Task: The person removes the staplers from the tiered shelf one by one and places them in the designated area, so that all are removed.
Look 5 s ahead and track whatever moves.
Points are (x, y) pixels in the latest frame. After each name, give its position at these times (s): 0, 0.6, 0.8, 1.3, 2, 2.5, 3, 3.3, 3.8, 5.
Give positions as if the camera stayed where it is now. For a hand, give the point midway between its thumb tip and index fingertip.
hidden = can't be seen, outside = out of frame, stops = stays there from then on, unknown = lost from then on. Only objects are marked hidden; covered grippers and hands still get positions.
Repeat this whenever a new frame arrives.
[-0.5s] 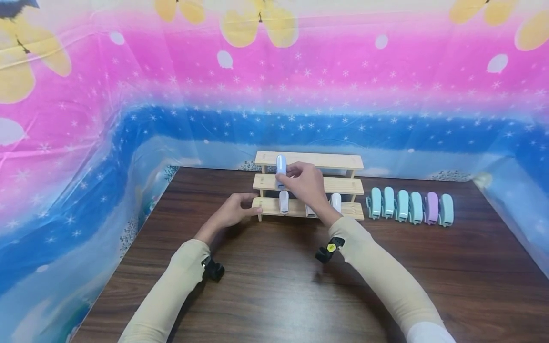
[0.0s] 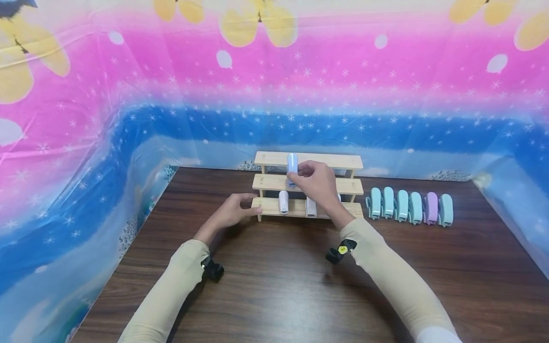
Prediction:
lavender-blue stapler: (293, 167) (311, 160) (316, 160) (329, 161) (351, 162) (366, 164) (382, 166) (392, 167) (408, 171) (455, 183)
right hand: (286, 172) (303, 165) (307, 164) (320, 164) (342, 166) (355, 167) (371, 168) (381, 169) (397, 172) (441, 184)

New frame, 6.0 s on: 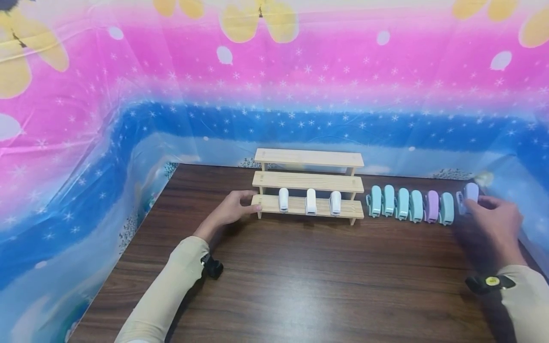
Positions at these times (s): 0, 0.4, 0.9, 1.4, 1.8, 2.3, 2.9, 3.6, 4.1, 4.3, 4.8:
lavender-blue stapler: (470, 197) (465, 203) (461, 205) stops
right hand: (456, 197) (452, 202) (450, 203) (451, 206) (454, 204) (447, 190) (419, 181) (386, 182) (363, 183) (354, 184) (335, 193)

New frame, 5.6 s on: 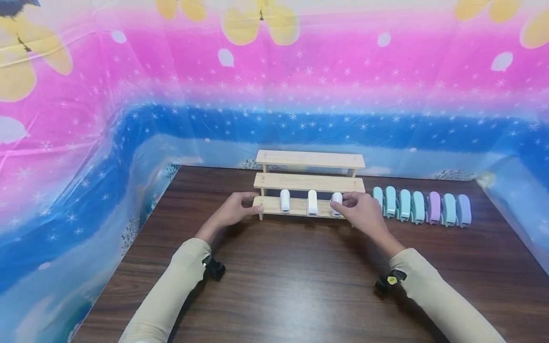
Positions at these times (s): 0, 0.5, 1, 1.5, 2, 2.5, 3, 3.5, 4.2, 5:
white stapler: (336, 203) (337, 203) (337, 205) (349, 207) (366, 213) (385, 222) (395, 231) (395, 237) stops
right hand: (327, 200) (327, 200) (329, 200) (340, 202) (358, 206) (374, 214) (385, 224) (384, 229) (386, 220) (354, 200)

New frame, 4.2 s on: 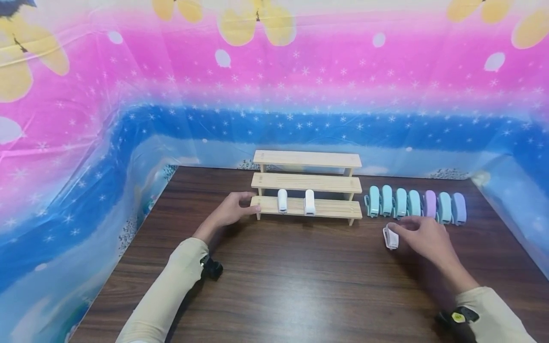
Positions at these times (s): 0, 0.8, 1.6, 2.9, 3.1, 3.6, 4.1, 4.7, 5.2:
white stapler: (310, 201) (310, 201) (310, 201) (310, 202) (310, 201) (312, 203) (320, 204) (342, 203) (366, 204)
right hand: (382, 219) (351, 200) (316, 195) (301, 199) (302, 199) (304, 200) (312, 200) (332, 199) (356, 199)

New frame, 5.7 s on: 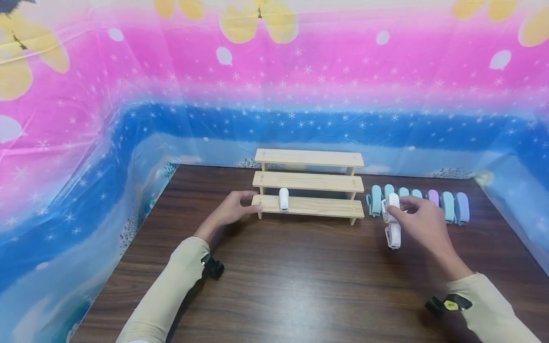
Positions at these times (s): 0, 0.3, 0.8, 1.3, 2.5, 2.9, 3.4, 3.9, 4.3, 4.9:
white stapler: (392, 208) (404, 212) (418, 224) (416, 233) (414, 236) stops
right hand: (381, 200) (393, 205) (407, 215) (407, 224) (403, 218) (393, 205) (368, 191) (336, 187) (314, 187) (290, 191)

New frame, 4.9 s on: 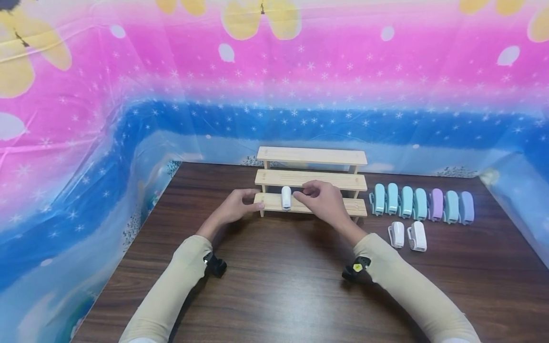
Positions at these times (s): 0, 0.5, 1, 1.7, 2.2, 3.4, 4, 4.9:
white stapler: (286, 197) (286, 197) (285, 197) (284, 197) (287, 198) (334, 192) (363, 193) (403, 200)
right hand: (292, 190) (282, 194) (280, 195) (279, 196) (282, 195) (326, 188) (354, 188) (393, 195)

